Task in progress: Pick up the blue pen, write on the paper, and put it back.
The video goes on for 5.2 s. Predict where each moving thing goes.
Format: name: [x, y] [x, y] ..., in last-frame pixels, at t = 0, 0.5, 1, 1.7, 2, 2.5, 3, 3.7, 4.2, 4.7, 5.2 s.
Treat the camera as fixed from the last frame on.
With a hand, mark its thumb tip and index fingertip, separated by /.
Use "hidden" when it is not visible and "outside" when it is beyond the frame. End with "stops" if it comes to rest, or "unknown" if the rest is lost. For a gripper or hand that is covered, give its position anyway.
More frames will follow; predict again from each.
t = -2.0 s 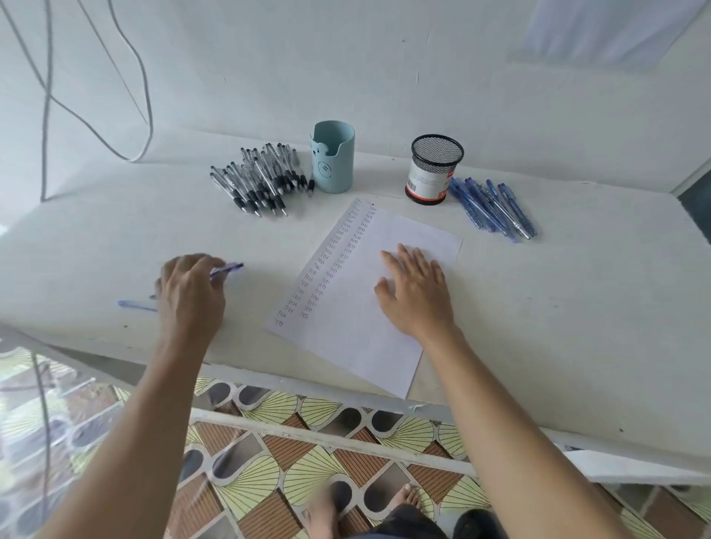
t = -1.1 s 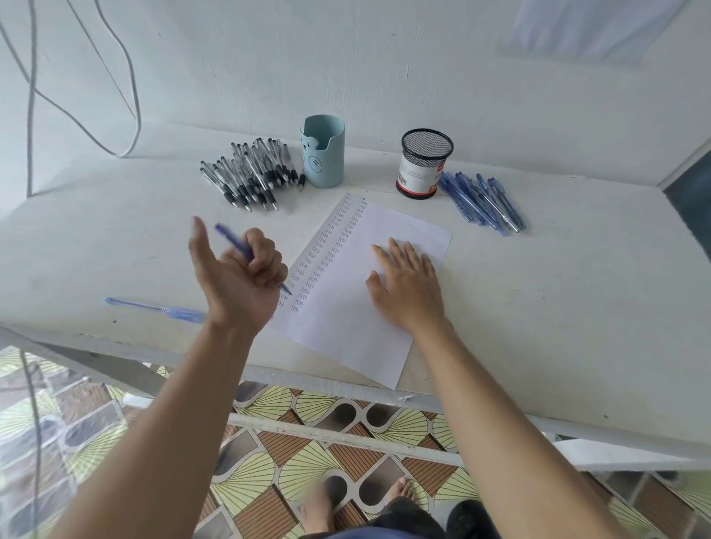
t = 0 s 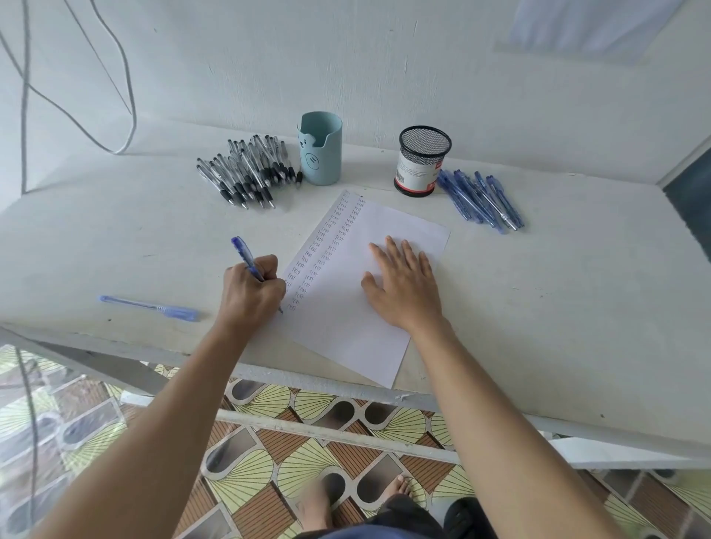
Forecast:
blue retractable pen: [257, 273] [257, 273] [262, 275] [302, 252] [351, 270] [364, 279] [495, 197] [498, 193] [504, 195] hidden hidden
light blue stick pen: [150, 307] [150, 307] [150, 307] [150, 307] [150, 307] [150, 307] [150, 307] [150, 307] [150, 307] [150, 307] [185, 287]
light blue pen cap: [180, 313] [180, 313] [180, 313] [180, 313] [180, 313] [180, 313] [180, 313] [180, 313] [180, 313] [198, 295] [214, 278]
left hand: [271, 294]/[258, 288] [270, 294]/[258, 289] [278, 297]/[263, 291] [311, 235]/[305, 255] [354, 264]/[341, 262] [322, 243]/[315, 218] [325, 243]/[316, 218] [325, 243]/[316, 220] [306, 237]/[301, 223] [162, 302]/[182, 279] [189, 288]/[190, 280]
right hand: [370, 272]/[376, 240] [369, 273]/[375, 241] [369, 273]/[375, 241] [378, 260]/[377, 241] [399, 258]/[390, 250] [352, 269]/[375, 268] [485, 205]/[483, 217] [492, 185]/[492, 178] [334, 281]/[336, 255] stops

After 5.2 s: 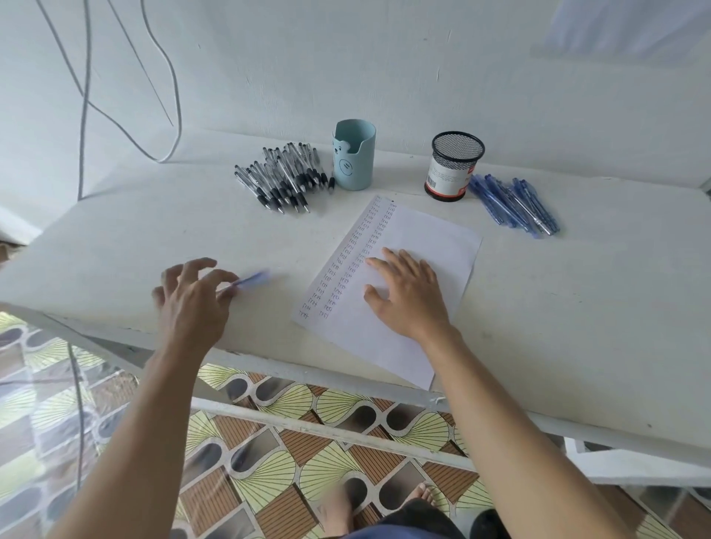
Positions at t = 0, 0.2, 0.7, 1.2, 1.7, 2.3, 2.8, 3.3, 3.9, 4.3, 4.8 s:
light blue stick pen: [228, 288] [281, 267] [369, 266] [388, 250] [371, 240] [310, 229] [288, 275] [297, 275] [299, 278] [302, 277] [291, 270]
light blue pen cap: [254, 279] [304, 263] [394, 264] [411, 262] [397, 260] [421, 265] [427, 270] [427, 270] [427, 270] [427, 270] [424, 265]
left hand: [231, 289]/[231, 281] [280, 274]/[283, 266] [370, 263]/[372, 248] [381, 244]/[377, 240] [360, 224]/[367, 247] [334, 220]/[315, 229] [317, 283]/[303, 283] [310, 295]/[298, 291] [314, 296]/[300, 292] [316, 298]/[303, 293] [331, 261]/[312, 263]
right hand: [369, 287]/[370, 259] [384, 279]/[383, 256] [424, 262]/[413, 248] [400, 261]/[399, 260] [377, 251]/[391, 268] [412, 258]/[409, 257] [367, 296]/[361, 271] [354, 301]/[357, 268] [355, 300]/[357, 267] [354, 300]/[357, 267] [421, 283]/[406, 264]

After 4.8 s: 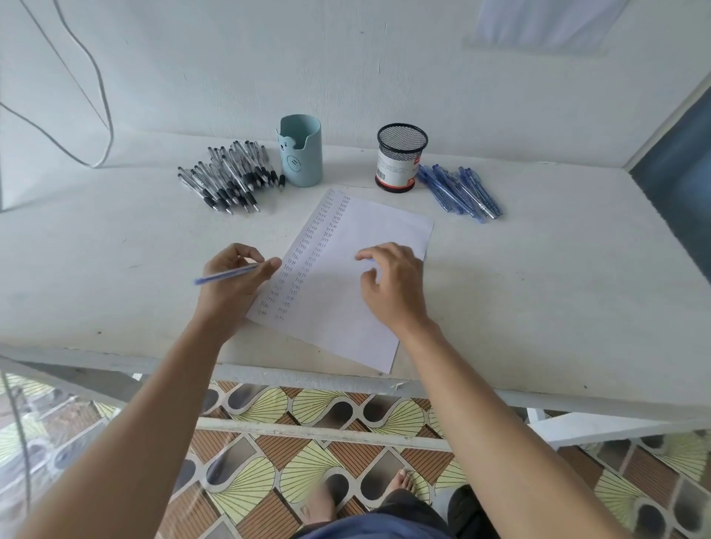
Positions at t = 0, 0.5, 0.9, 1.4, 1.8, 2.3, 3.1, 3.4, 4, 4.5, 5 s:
light blue stick pen: [238, 271] [311, 248] [327, 245] [331, 237] [358, 250] [385, 263] [472, 200] [468, 193] [460, 190] hidden hidden
light blue pen cap: [376, 256] [374, 251] [369, 249] [367, 245] [380, 242] [393, 240] [459, 183] [452, 179] hidden hidden hidden
left hand: [280, 259]/[261, 263] [314, 249]/[313, 254] [323, 241]/[320, 249] [331, 232]/[330, 241] [366, 252]/[372, 249] [351, 249]/[372, 233] [352, 245]/[343, 223] [352, 245]/[342, 222] [354, 244]/[343, 222] [366, 195]/[366, 169] [380, 163]/[384, 156]
right hand: [374, 274]/[358, 257] [381, 253]/[376, 248] [372, 251]/[365, 243] [376, 247]/[368, 242] [410, 256]/[411, 226] [426, 255]/[418, 240] [472, 205]/[465, 211] [476, 192]/[469, 199] [394, 233]/[398, 213] stops

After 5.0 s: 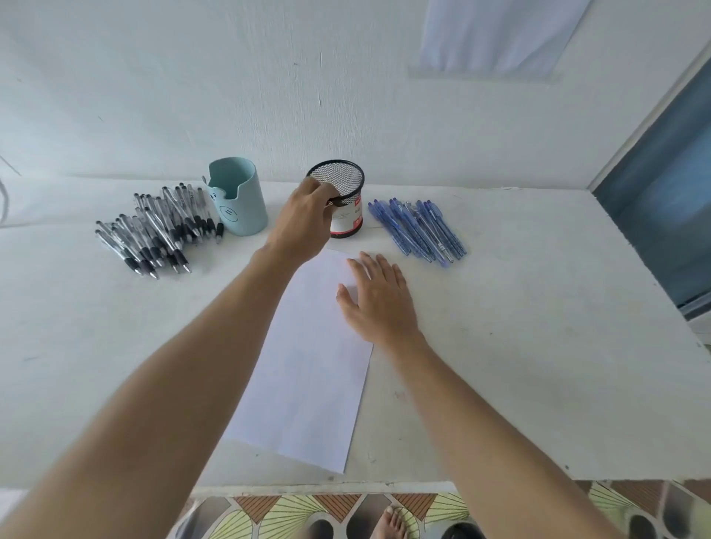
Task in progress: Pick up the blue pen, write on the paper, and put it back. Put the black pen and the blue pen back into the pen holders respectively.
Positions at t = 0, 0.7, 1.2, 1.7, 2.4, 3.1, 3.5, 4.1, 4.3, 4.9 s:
black mesh pen holder: [337, 199] [260, 260] [262, 262] [254, 258] stops
bunch of black pens: hidden hidden hidden [107, 250] [119, 245] [110, 248] [114, 254] [70, 266] [39, 240] [19, 270]
bunch of black pens: hidden hidden hidden [137, 232] [174, 228] [165, 239] [169, 247] [172, 244] [133, 231] [116, 262]
left hand: [326, 209]/[331, 200] [253, 283]/[255, 263] [247, 277]/[250, 243] [113, 289]/[120, 284] [133, 230]/[104, 240] [115, 229]/[62, 209] [136, 242]/[79, 221] [71, 248]/[76, 224] [50, 230]/[30, 185] [64, 264]/outside
right hand: [343, 286]/[353, 258] [342, 284]/[346, 256] [337, 276]/[334, 255] [149, 297]/[136, 282] [159, 228]/[186, 202] [160, 233]/[171, 229] [160, 239]/[181, 228] [158, 233]/[187, 217] [114, 228]/[139, 222] [106, 267]/[104, 257]

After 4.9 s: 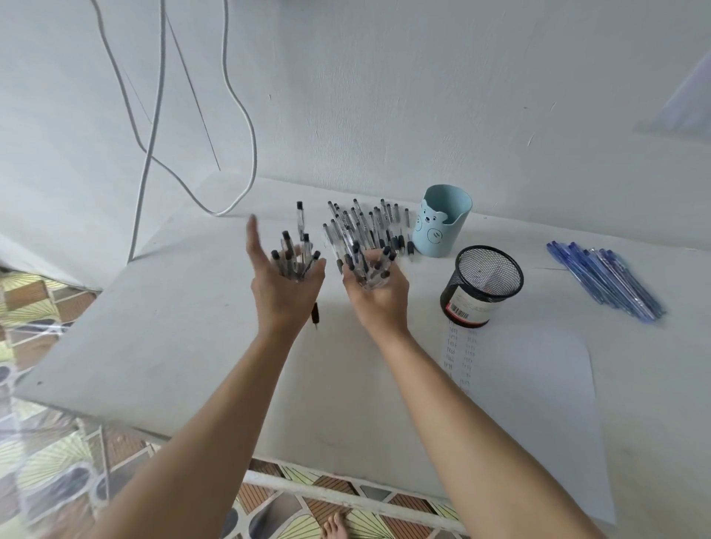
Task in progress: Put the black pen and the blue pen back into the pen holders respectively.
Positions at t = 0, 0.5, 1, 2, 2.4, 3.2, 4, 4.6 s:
bunch of black pens: [295, 264] [297, 254] [391, 217] [482, 257] [475, 266] [479, 264] hidden hidden
bunch of black pens: [370, 270] [382, 261] [483, 223] [550, 227] [514, 263] [499, 264] hidden hidden
bunch of black pens: hidden hidden hidden [373, 247] [373, 247] [373, 247] [350, 242] [339, 251]
bunch of black pens: hidden hidden hidden [410, 229] [410, 229] [410, 229] [394, 223] [386, 230]
left hand: [319, 264]/[258, 220] [314, 252]/[308, 257] [416, 206]/[408, 225] [470, 210]/[480, 212] [452, 229]/[464, 219] [465, 224]/[470, 235] [365, 227]/[313, 231] [355, 237]/[320, 226]
right hand: [346, 271]/[358, 263] [359, 257]/[366, 256] [460, 209]/[465, 219] [528, 201]/[527, 223] [508, 239]/[529, 202] [513, 247]/[509, 225] [384, 239]/[386, 220] [376, 233]/[405, 216]

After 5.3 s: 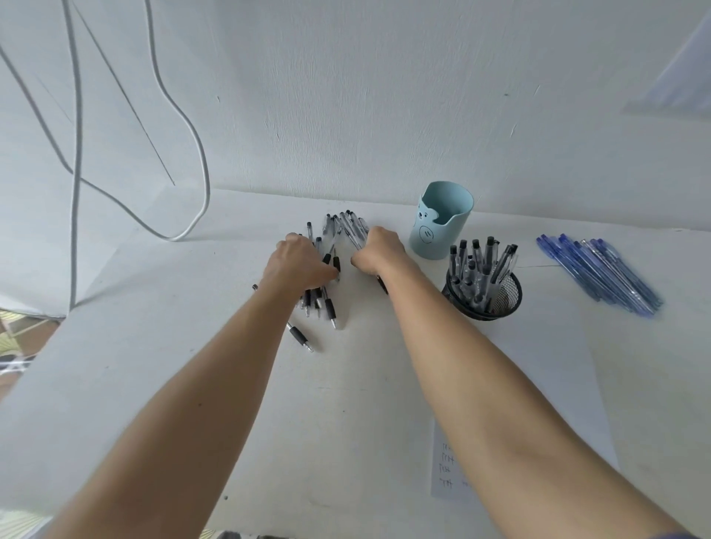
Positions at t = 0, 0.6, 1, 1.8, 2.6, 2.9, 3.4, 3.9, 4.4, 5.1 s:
bunch of black pens: [315, 276] [296, 291] [280, 263] [309, 312] [446, 222] [487, 204] [501, 259] [496, 271] [504, 270] [506, 287]
bunch of black pens: [363, 244] [372, 264] [385, 254] [395, 305] [569, 254] [597, 252] [578, 241] [583, 245] [601, 252] [616, 259]
left hand: [331, 272]/[300, 256] [308, 279]/[293, 287] [304, 263]/[290, 269] [335, 298]/[325, 313] [464, 188]/[460, 204] [518, 166]/[493, 193] [504, 226]/[501, 199] [546, 228]/[495, 248] [517, 241]/[521, 239] [532, 270]/[528, 216]
right hand: [364, 260]/[365, 251] [364, 276]/[371, 267] [356, 271]/[374, 268] [367, 297]/[380, 308] [554, 238]/[550, 251] [582, 237]/[575, 250] [566, 223]/[559, 238] [572, 221]/[575, 239] [588, 232]/[587, 245] [607, 237]/[614, 245]

